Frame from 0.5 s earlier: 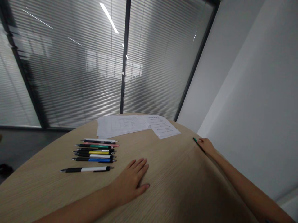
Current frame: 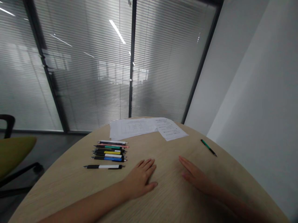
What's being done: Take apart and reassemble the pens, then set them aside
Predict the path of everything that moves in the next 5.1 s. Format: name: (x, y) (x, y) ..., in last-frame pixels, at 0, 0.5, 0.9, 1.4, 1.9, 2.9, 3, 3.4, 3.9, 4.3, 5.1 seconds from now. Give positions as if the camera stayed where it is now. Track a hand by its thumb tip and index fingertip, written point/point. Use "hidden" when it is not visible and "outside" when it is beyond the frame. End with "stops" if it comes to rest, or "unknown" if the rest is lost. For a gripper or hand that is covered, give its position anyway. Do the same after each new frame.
green pen with black clip: (109, 147) (109, 147) (109, 147) (118, 151) (143, 143) (176, 163) (176, 162) (174, 168) (172, 166) (178, 167) (177, 163)
left hand: (155, 186)/(157, 166) (131, 149)/(131, 152) (107, 144)/(108, 147) (108, 146)/(109, 149) (125, 143)/(126, 142) (162, 163)/(162, 163) (161, 162)/(161, 161) (165, 169)/(164, 168) (165, 167)/(163, 170) (163, 164)/(161, 172) (159, 162)/(157, 159)
right hand: (183, 173)/(179, 160) (178, 182)/(174, 167) (178, 182)/(174, 166) (178, 181)/(174, 166) (178, 181)/(174, 166) (181, 165)/(179, 165) (180, 168)/(178, 166) (174, 186)/(172, 182) (176, 179)/(175, 177) (179, 178)/(176, 172) (181, 166)/(182, 168)

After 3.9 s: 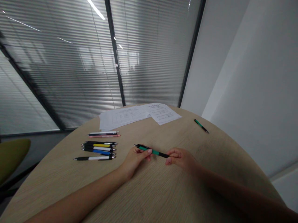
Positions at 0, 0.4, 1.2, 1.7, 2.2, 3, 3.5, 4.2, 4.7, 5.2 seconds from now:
green pen with black clip: (153, 151) (153, 153) (158, 147) (154, 151) (133, 150) (133, 152) (133, 152) (149, 148) (159, 146) (159, 147)
left hand: (153, 151)/(152, 154) (151, 149)/(150, 156) (148, 147)/(147, 144) (141, 135)/(147, 139) (127, 126)/(123, 138) (127, 128)/(120, 137) (127, 128)/(120, 137) (136, 133)/(136, 136) (147, 147)/(148, 143) (149, 147)/(147, 146)
right hand: (166, 160)/(165, 158) (169, 158)/(167, 153) (171, 148)/(173, 149) (166, 169)/(169, 167) (176, 143)/(173, 141) (173, 150)/(169, 144) (173, 150)/(170, 144) (166, 157)/(163, 151) (171, 145)/(173, 147) (173, 143)/(173, 144)

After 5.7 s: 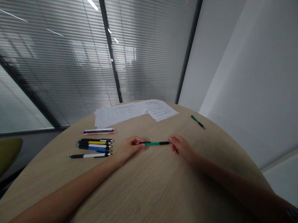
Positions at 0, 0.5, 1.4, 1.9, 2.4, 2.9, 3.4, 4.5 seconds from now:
green pen with black clip: (154, 144) (154, 143) (154, 141) (151, 137) (150, 137) (152, 140) (154, 143) (152, 141)
small metal pen tip cone: hidden hidden (171, 141) (173, 136) (180, 134) hidden hidden hidden
left hand: (145, 146)/(144, 143) (146, 146)/(144, 143) (146, 143)/(143, 141) (142, 139)/(140, 138) (142, 139)/(140, 138) (144, 141)/(141, 139) (145, 144)/(143, 141) (144, 142)/(142, 140)
right hand: (169, 139)/(169, 142) (169, 139)/(169, 142) (168, 142)/(169, 140) (172, 138)/(173, 136) (182, 135)/(178, 136) (178, 137)/(173, 136) (171, 144)/(169, 144) (176, 141)/(174, 142)

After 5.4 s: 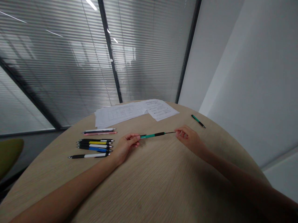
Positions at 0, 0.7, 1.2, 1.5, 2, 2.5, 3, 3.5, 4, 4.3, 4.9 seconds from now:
green pen with black clip: (150, 136) (150, 136) (150, 135) (150, 135) (149, 134) (150, 135) (145, 137) (146, 137) (147, 138) (147, 146) (154, 148)
thin ink refill: (171, 133) (174, 130) (174, 129) (174, 129) (175, 128) (177, 127) (180, 123) (169, 136) (179, 131) (174, 132) (169, 136)
left hand: (141, 138)/(140, 137) (141, 137)/(140, 137) (141, 137)/(139, 137) (140, 137)/(139, 137) (140, 137)/(139, 137) (140, 137)/(140, 137) (135, 134)/(137, 133) (136, 135)/(138, 134) (136, 135)/(138, 135) (143, 139)/(146, 139) (153, 137)/(152, 139)
right hand: (178, 134)/(175, 133) (181, 130)/(180, 130) (186, 127)/(184, 125) (186, 126)/(184, 125) (189, 123)/(189, 122) (188, 126)/(187, 123) (189, 123)/(189, 121) (177, 147)/(173, 150) (182, 132)/(180, 132) (179, 135)/(179, 134) (175, 141)/(174, 142)

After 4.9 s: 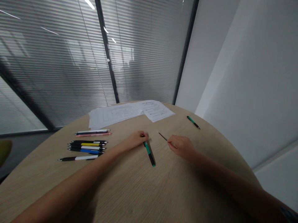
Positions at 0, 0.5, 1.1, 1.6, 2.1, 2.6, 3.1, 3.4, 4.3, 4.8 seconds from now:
green pen with black clip: (148, 151) (150, 154) (150, 154) (150, 154) (149, 151) (149, 151) (143, 137) (141, 135) (150, 148) (145, 138)
thin ink refill: (164, 138) (167, 135) (170, 139) (170, 139) (165, 136) stops
small pen spring: hidden hidden (178, 128) (174, 131) (165, 141) (164, 141) hidden hidden hidden hidden
black pen grip section: hidden hidden hidden hidden hidden (156, 156) (166, 142) (164, 141) (160, 145) (160, 145)
left hand: (148, 139)/(147, 140) (159, 137)/(161, 133) (166, 136)/(165, 138) (161, 135)/(161, 137) (143, 145)/(151, 144) (147, 150)/(149, 150) (138, 138)/(139, 138) (136, 137)/(137, 136) (146, 142)/(147, 144) (138, 133)/(140, 134)
right hand: (170, 143)/(169, 144) (172, 140)/(172, 143) (180, 130)/(179, 131) (175, 133)/(174, 135) (166, 143)/(166, 145) (158, 160)/(159, 157) (166, 144)/(165, 143) (165, 143)/(163, 141) (157, 154)/(155, 154) (157, 154)/(157, 151)

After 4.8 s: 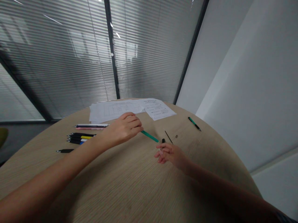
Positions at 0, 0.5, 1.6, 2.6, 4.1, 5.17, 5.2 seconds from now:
green pen with black clip: (148, 134) (137, 131) (137, 142) (148, 142) (151, 143) stops
black pen grip section: (163, 141) (163, 141) (163, 141) (163, 141) (163, 141) (170, 135) (170, 135)
left hand: (140, 130)/(142, 131) (128, 134)/(131, 134) (128, 142)/(131, 143) (139, 143)/(143, 143) (143, 147)/(146, 146) stops
right hand: (158, 152)/(158, 149) (160, 140)/(159, 141) (157, 145)/(155, 144) (163, 147)/(161, 147) (166, 144)/(164, 139) (173, 137)/(173, 131) (173, 137)/(173, 132)

